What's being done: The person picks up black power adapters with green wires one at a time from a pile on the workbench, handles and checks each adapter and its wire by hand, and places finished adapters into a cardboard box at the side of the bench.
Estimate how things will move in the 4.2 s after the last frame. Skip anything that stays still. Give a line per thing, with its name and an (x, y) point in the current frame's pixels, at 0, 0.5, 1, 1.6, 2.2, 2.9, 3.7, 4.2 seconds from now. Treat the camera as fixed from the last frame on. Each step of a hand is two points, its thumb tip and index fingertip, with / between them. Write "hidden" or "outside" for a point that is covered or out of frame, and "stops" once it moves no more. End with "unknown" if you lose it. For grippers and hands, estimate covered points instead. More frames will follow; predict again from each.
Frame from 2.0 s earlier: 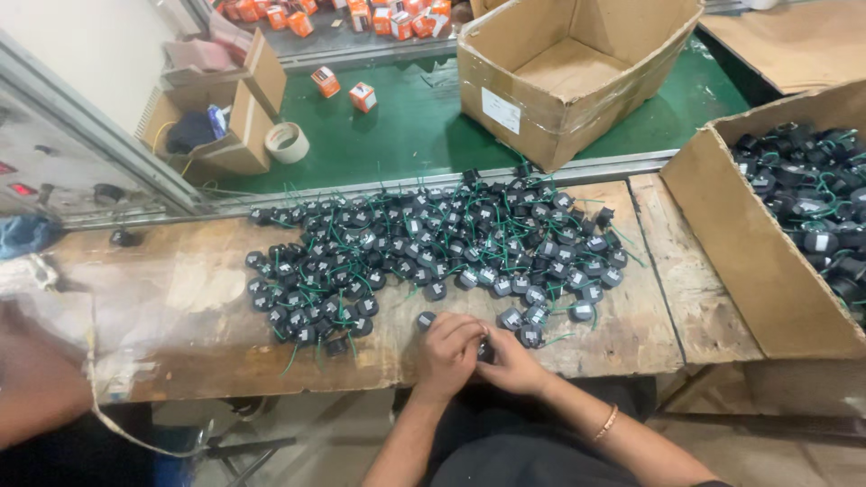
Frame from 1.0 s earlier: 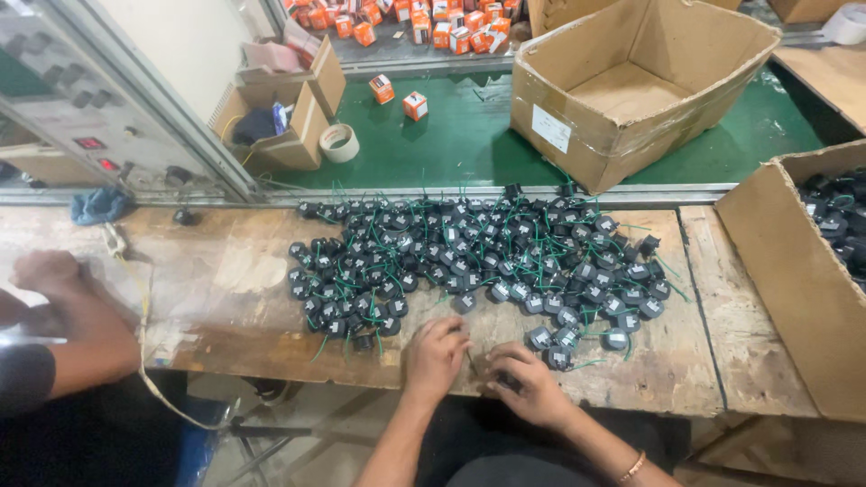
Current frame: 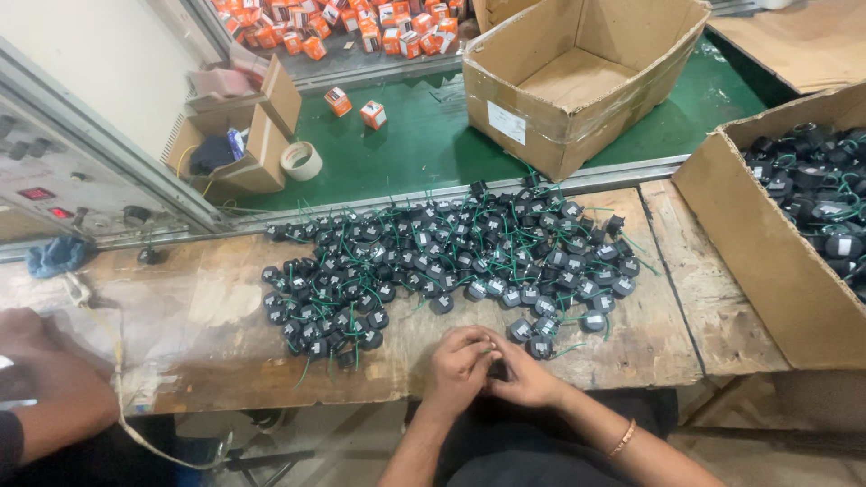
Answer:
black adapter with green wire: (441, 303) (441, 303) (438, 292) (433, 320) (487, 357) (508, 368) (519, 352) (510, 355)
black adapter with green wire: hidden hidden hidden hidden hidden hidden (422, 325) (490, 355)
left hand: (489, 357)/(489, 347) (482, 365)/(469, 358) (454, 298)/(437, 273) (446, 320)/(433, 314) (486, 343)/(485, 332) (428, 313)/(404, 296) (421, 328)/(405, 309) (482, 356)/(480, 349)
right hand: (480, 384)/(471, 330) (479, 378)/(479, 359) (482, 378)/(471, 340) (483, 371)/(473, 360) (474, 382)/(474, 338) (477, 393)/(495, 377) (480, 371)/(479, 343) (479, 377)/(482, 348)

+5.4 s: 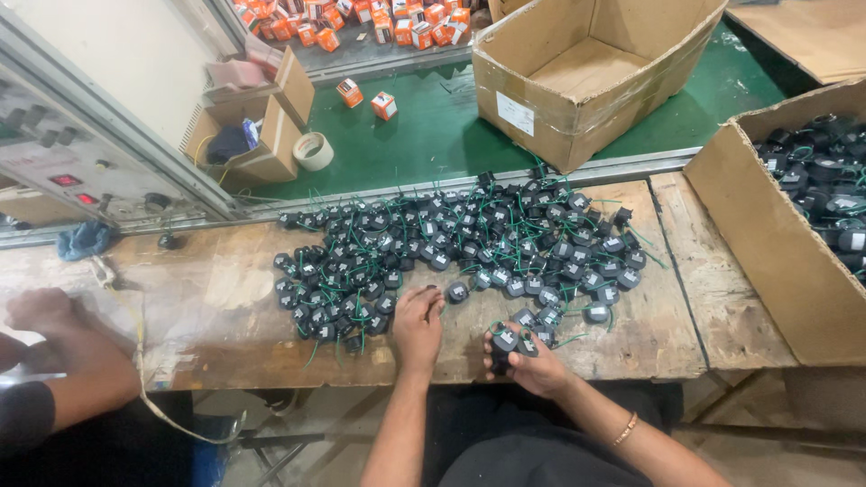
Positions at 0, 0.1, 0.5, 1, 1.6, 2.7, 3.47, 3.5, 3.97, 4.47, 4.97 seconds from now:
black adapter with green wire: (526, 345) (527, 343) (528, 339) (523, 335) (527, 346) (531, 353) (544, 360) (547, 364) hidden hidden hidden
black adapter with green wire: (505, 338) (507, 334) (508, 331) (509, 326) (512, 332) (514, 339) (524, 351) (526, 355) hidden hidden hidden
black adapter with green wire: (433, 303) (435, 304) (459, 322) (494, 348) (492, 354) (490, 362) (501, 377) (505, 381) hidden hidden hidden
black adapter with green wire: (457, 291) (457, 291) (457, 291) (457, 291) (457, 291) (457, 291) (457, 291) (457, 291) (452, 306) (442, 319) (491, 363)
left hand: (443, 298)/(437, 285) (445, 306)/(438, 287) (432, 300)/(430, 288) (494, 331)/(495, 324) (483, 354)/(487, 342) (484, 354)/(490, 345) (450, 316)/(444, 287) (450, 317)/(445, 286) (461, 319)/(461, 300) (456, 318)/(452, 310) (494, 344)/(497, 334)
right hand: (506, 352)/(484, 327) (511, 347)/(487, 322) (513, 342)/(488, 320) (498, 347)/(489, 311) (496, 355)/(494, 324) (499, 365)/(495, 333) (513, 377)/(505, 348) (513, 381)/(506, 352) (752, 293)/(776, 264) (716, 266)/(733, 244) (490, 375)/(482, 353)

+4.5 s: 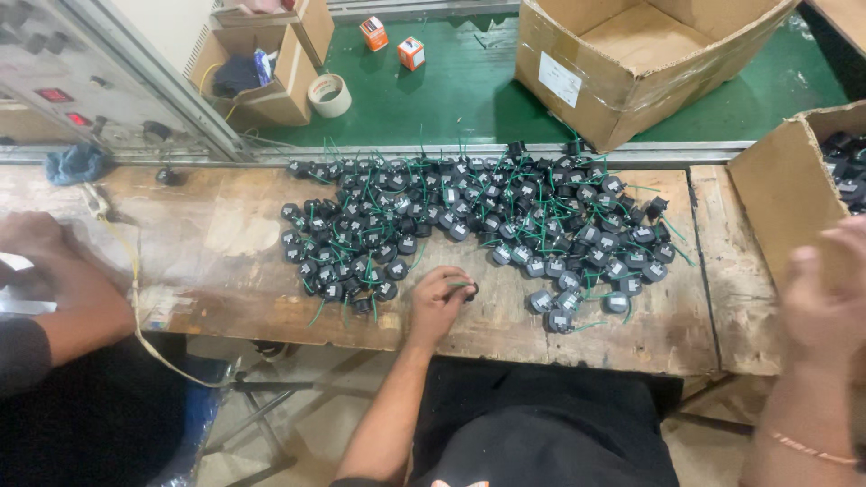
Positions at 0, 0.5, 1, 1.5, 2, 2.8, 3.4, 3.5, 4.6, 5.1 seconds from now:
black adapter with green wire: (468, 289) (512, 336) (513, 341) (520, 341) (527, 335) hidden hidden hidden hidden hidden
black adapter with green wire: (457, 230) (457, 230) (457, 230) (485, 279) (515, 332) (518, 330) hidden hidden hidden hidden
black adapter with green wire: hidden hidden hidden hidden hidden hidden (445, 227) (445, 227) (443, 235) (519, 329)
left hand: (473, 288)/(470, 280) (510, 318)/(515, 308) (513, 329)/(500, 316) (472, 261)/(460, 245) (515, 316)/(518, 305) (459, 251)/(460, 231) (514, 314)/(511, 306) (515, 313)/(514, 305) (468, 247)/(451, 232) (516, 321)/(515, 312)
right hand: (751, 267)/(775, 247) (500, 347)/(494, 325) (498, 354)/(501, 331) (510, 349)/(504, 326) (506, 346)/(504, 314) (511, 345)/(508, 320) (507, 349)/(504, 311) (509, 348)/(504, 316) (509, 356)/(526, 337) (507, 356)/(510, 320)

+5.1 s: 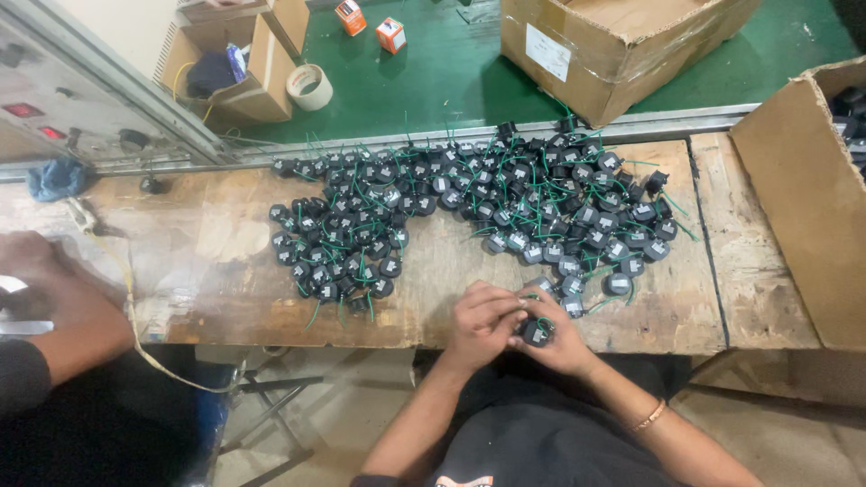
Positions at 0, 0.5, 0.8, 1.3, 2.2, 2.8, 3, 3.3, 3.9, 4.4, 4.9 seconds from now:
black adapter with green wire: (539, 331) (546, 333) (540, 339) (545, 337) (545, 311) (543, 311) (548, 310) (545, 319) (548, 317) (544, 318) hidden
black adapter with green wire: (521, 318) (524, 319) (516, 333) (518, 331) (528, 299) (523, 300) (530, 298) (525, 310) (530, 304) (526, 307) (536, 294)
black adapter with green wire: hidden hidden hidden hidden (445, 267) (499, 307) (508, 315) (502, 320) (505, 316) (504, 319) (518, 308)
left hand: (518, 310)/(516, 301) (512, 327)/(505, 317) (517, 319)/(499, 315) (474, 237)/(460, 205) (462, 270)/(465, 254) (508, 299)/(504, 283) (499, 301)/(498, 291) (495, 307)/(493, 303) (495, 313)/(485, 306) (500, 303)/(483, 299) (466, 258)/(467, 245)
right hand: (511, 343)/(513, 307) (517, 341)/(522, 310) (510, 348)/(514, 320) (516, 353)/(513, 323) (526, 316)/(517, 286) (518, 318)/(511, 286) (523, 317)/(518, 286) (511, 335)/(510, 305) (514, 330)/(515, 302) (513, 327)/(513, 297) (536, 309)/(515, 277)

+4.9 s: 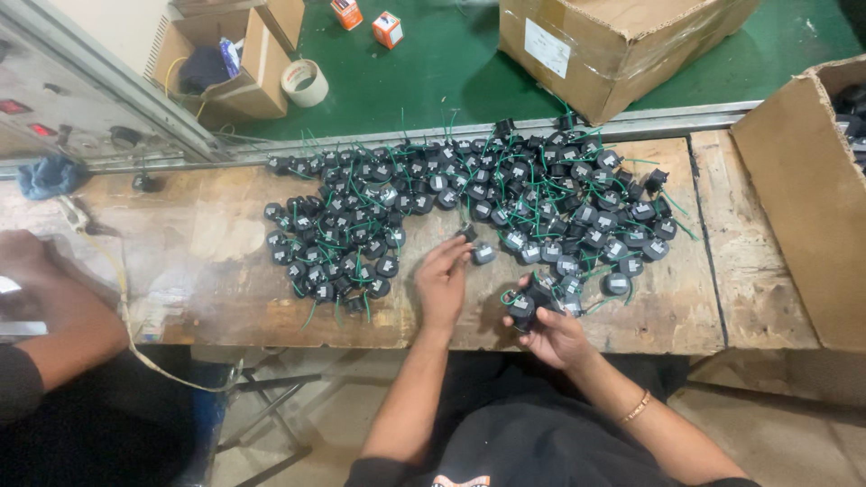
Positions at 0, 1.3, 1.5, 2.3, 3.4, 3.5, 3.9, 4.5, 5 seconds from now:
black adapter with green wire: (540, 294) (538, 300) (542, 297) (524, 297) (527, 315) (526, 316) (527, 317) (517, 312) (528, 318)
black adapter with green wire: (521, 307) (506, 318) (524, 317) (499, 325) hidden hidden hidden (493, 328) (505, 335)
black adapter with green wire: (483, 253) (505, 291) (515, 295) (496, 301) (508, 292) (509, 293) (511, 294) (520, 291) (525, 305)
black adapter with green wire: (467, 234) (454, 236) (454, 236) (450, 270) (502, 311) (499, 315) (503, 315) (490, 302) (506, 315)
left hand: (468, 256)/(469, 243) (493, 292)/(479, 290) (473, 256)/(465, 247) (465, 265)/(455, 248) (497, 317)/(493, 307) (498, 309)/(490, 305) (498, 302)/(491, 294) (465, 266)/(460, 256) (464, 264)/(460, 260)
right hand: (540, 308)/(518, 275) (515, 328)/(523, 285) (538, 317)/(526, 280) (518, 318)/(506, 283) (504, 328)/(498, 278) (500, 329)/(497, 278) (501, 329)/(500, 276) (521, 326)/(507, 274) (516, 342)/(514, 291)

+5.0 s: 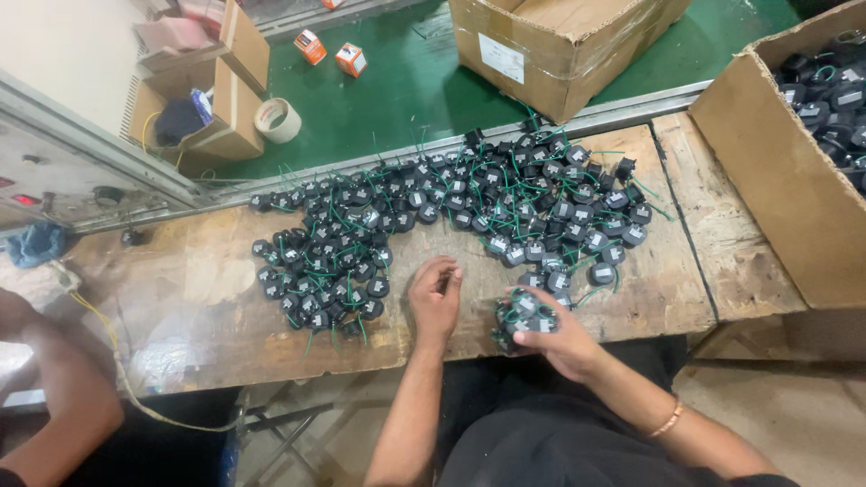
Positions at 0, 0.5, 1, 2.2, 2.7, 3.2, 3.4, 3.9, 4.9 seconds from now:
left hand: (460, 270)/(456, 266) (466, 269)/(463, 269) (467, 270)/(464, 269) (467, 275)/(458, 266) (457, 270)/(441, 250) (456, 268)/(442, 251) (455, 268)/(442, 253) (455, 268)/(443, 253) (444, 266)/(431, 252)
right hand: (521, 339)/(512, 290) (785, 142)/(818, 85) (758, 122)/(774, 93) (512, 312)/(532, 235) (503, 282)/(509, 230) (482, 158)/(496, 130) (488, 175)/(504, 150) (497, 203)/(494, 176) (504, 317)/(483, 281)

